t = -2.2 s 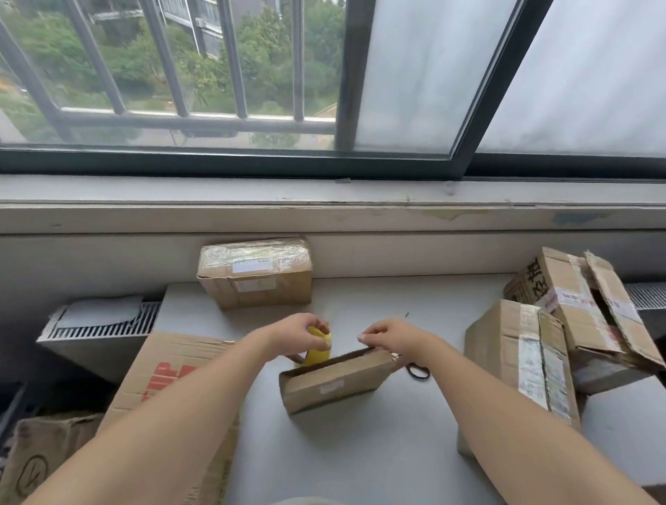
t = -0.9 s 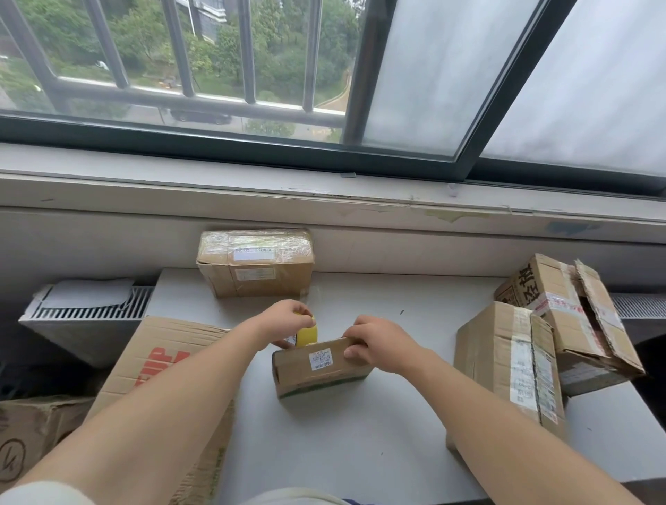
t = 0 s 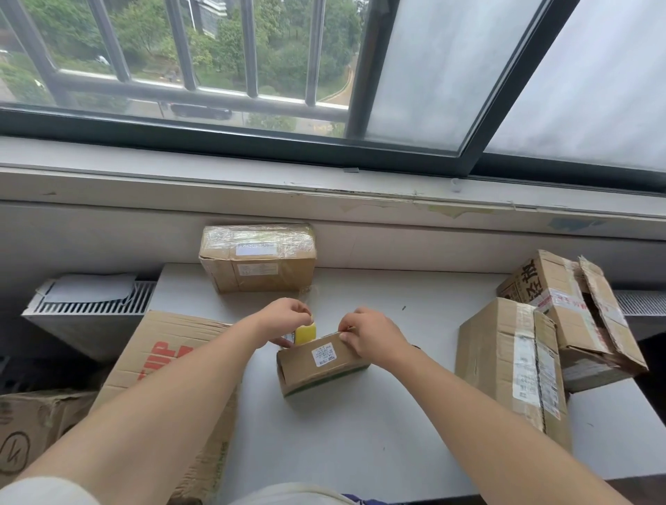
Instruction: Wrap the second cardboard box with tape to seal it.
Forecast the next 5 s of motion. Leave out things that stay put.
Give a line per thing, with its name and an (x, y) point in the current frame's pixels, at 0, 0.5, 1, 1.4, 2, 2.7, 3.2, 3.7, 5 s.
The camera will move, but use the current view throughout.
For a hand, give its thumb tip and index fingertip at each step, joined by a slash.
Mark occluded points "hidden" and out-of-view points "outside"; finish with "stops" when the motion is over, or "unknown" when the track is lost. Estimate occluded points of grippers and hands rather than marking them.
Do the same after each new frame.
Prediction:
small narrow cardboard box: (324, 363) (320, 365) (324, 378) (319, 364) (319, 364) (320, 365) (319, 364) (321, 362) (325, 357)
yellowish roll of clear tape: (302, 332) (300, 331) (300, 329) (296, 329) (305, 327) (303, 333) (304, 325) (297, 329) (366, 291)
left hand: (311, 317)/(311, 314) (309, 316)/(311, 314) (306, 308)/(310, 309) (303, 312)/(305, 312) (311, 335)/(315, 320) (316, 321)/(315, 317) (316, 335)/(314, 317) (309, 313)/(307, 310) (323, 267)/(323, 272)
right hand: (341, 329)/(339, 327) (340, 334)/(337, 331) (326, 388)/(323, 329) (325, 366)/(334, 338) (329, 369)/(333, 337) (328, 375)/(331, 335) (326, 360)/(325, 320) (326, 340)/(328, 311) (340, 285)/(366, 287)

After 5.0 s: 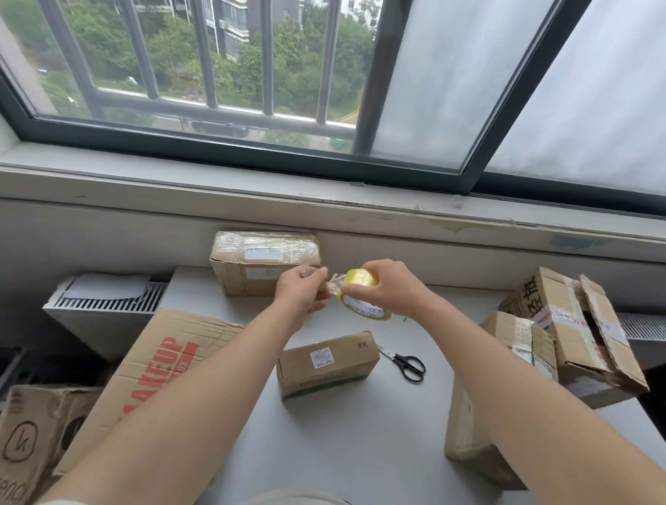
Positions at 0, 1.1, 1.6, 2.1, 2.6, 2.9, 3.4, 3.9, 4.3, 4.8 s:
small narrow cardboard box: (327, 363) (327, 363) (327, 363) (327, 363) (327, 363) (326, 362) (326, 366) (330, 365) (314, 339) (333, 326)
yellowish roll of clear tape: (364, 295) (362, 319) (360, 343) (360, 343) (359, 346) (359, 347) (359, 344) (362, 340) (406, 288) (418, 276)
left hand: (325, 272)/(325, 278) (256, 345)/(257, 344) (259, 364)/(261, 362) (261, 369)/(263, 366) (271, 364)/(272, 363) (274, 363)/(275, 361) (277, 389)/(287, 375) (323, 392)/(297, 365) (312, 330)/(308, 287) (357, 331)/(335, 284)
right hand: (340, 288)/(365, 292) (313, 313)/(319, 312) (313, 335)/(323, 335) (322, 333)/(321, 338) (324, 336)/(323, 343) (322, 338)/(322, 344) (324, 332)/(324, 338) (325, 331)/(326, 337) (366, 275)/(369, 280) (383, 254)/(382, 264)

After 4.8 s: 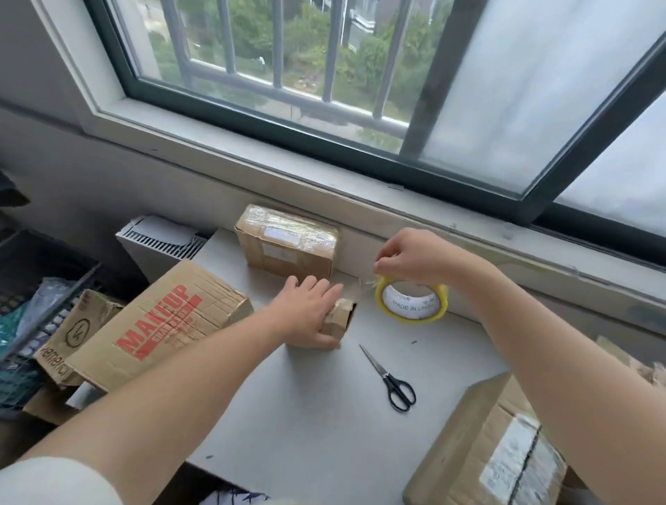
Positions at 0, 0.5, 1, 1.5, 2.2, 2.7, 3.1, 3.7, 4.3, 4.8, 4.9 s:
small narrow cardboard box: (327, 323) (324, 307) (317, 306) (314, 309) (316, 311) (318, 315) (318, 301) (331, 339) (336, 341) (339, 345) (341, 344)
yellowish roll of clear tape: (411, 298) (387, 280) (402, 313) (408, 364) (376, 377) (361, 362) (371, 334) (357, 316) (371, 328) stops
left hand: (341, 334)/(338, 282) (345, 305)/(330, 275) (336, 296)/(322, 267) (336, 308)/(325, 281) (337, 330)/(327, 290) (338, 298)/(330, 289) (327, 283)/(317, 272) (295, 320)/(299, 302) (305, 348)/(307, 312) (337, 361)/(330, 304) (331, 368)/(324, 309)
right hand: (380, 263)/(376, 273) (363, 243)/(362, 255) (381, 273)/(379, 284) (388, 320)/(388, 329) (366, 339)/(364, 343) (353, 329)/(358, 333) (362, 307)/(379, 329) (337, 302)/(360, 311) (342, 312)/(371, 316) (336, 309)/(367, 319) (343, 309)/(371, 322)

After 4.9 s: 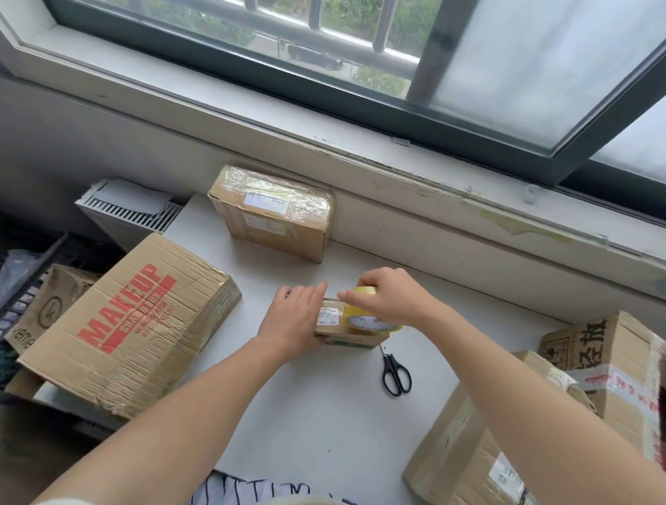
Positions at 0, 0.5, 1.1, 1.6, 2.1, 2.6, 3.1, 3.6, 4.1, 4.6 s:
small narrow cardboard box: (337, 323) (343, 322) (340, 323) (341, 323) (325, 324) (328, 322) (367, 300) (339, 306) (324, 303) (318, 302)
yellowish roll of clear tape: (371, 312) (433, 321) (424, 329) (415, 330) (410, 330) (414, 332) (412, 276) (407, 294) (398, 312) (388, 313)
left hand: (327, 352)/(317, 288) (313, 349)/(313, 298) (318, 344)/(321, 295) (329, 338)/(333, 278) (381, 346)/(387, 292) (389, 345)/(383, 311) (386, 306)/(379, 263) (333, 318)/(329, 282) (313, 317)/(313, 274) (306, 314)/(308, 276)
right hand: (339, 293)/(370, 305) (393, 302)/(433, 307) (388, 308)/(421, 313) (387, 307)/(418, 322) (387, 308)/(410, 322) (396, 312)/(416, 327) (397, 257)/(418, 271) (366, 282)/(399, 282) (364, 280)/(393, 298) (349, 288)/(376, 302)

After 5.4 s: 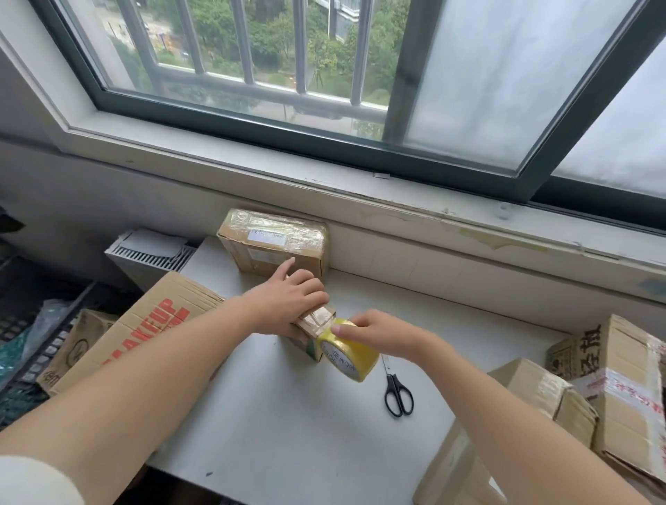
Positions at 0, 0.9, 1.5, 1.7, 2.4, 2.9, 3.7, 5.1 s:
small narrow cardboard box: (308, 324) (295, 317) (324, 347) (307, 347) (308, 351) (307, 351) (307, 351) (331, 328)
yellowish roll of clear tape: (349, 351) (327, 361) (318, 325) (322, 329) (385, 329) (348, 289) (376, 337) (389, 306)
left hand: (306, 337)/(324, 299) (296, 334)/(321, 309) (301, 354)/(305, 311) (285, 359)/(283, 327) (281, 377)/(275, 345) (282, 373)/(274, 345) (286, 365)/(280, 345) (361, 330)/(348, 295)
right hand: (329, 328)/(353, 346) (309, 334)/(332, 361) (300, 320)/(322, 318) (289, 331)/(322, 323) (364, 317)/(390, 323) (330, 283)/(361, 281) (358, 326)/(381, 332) (365, 280)/(392, 292)

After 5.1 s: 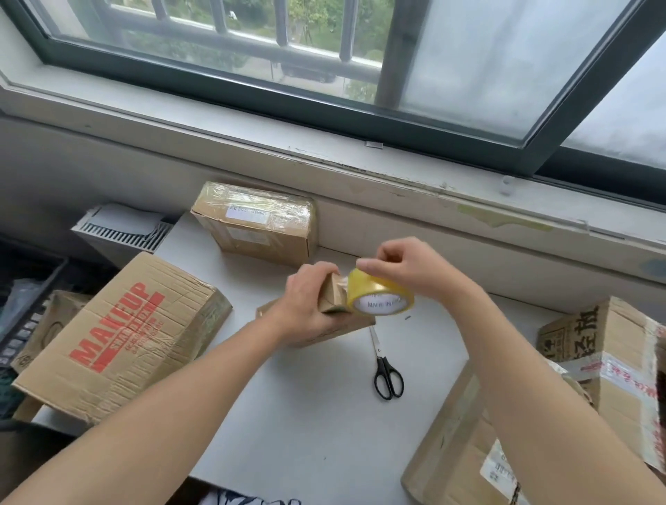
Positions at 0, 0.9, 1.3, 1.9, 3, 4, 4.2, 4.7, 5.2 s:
small narrow cardboard box: (317, 313) (291, 311) (281, 315) (271, 317) (264, 314) (267, 315) (262, 314) (256, 311) (252, 312)
yellowish roll of clear tape: (380, 293) (362, 303) (338, 307) (329, 314) (302, 362) (282, 380) (270, 382) (243, 383) (240, 386)
black-handled scissors: (383, 367) (383, 367) (383, 367) (383, 367) (383, 367) (381, 363) (382, 364) (338, 367) (313, 371)
left hand: (350, 316)/(336, 278) (292, 320)/(286, 287) (288, 330)/(275, 278) (314, 321)/(297, 287) (285, 320)/(291, 312) (284, 347)/(290, 320) (277, 347)/(284, 305) (255, 362)/(278, 300) (252, 370)/(273, 294)
right hand: (354, 264)/(384, 277) (321, 292)/(363, 291) (296, 293)/(331, 300) (293, 296)/(330, 300) (297, 345)/(330, 361) (386, 374)/(393, 371) (389, 378)/(395, 380) (351, 387)/(360, 381) (322, 390)/(341, 376)

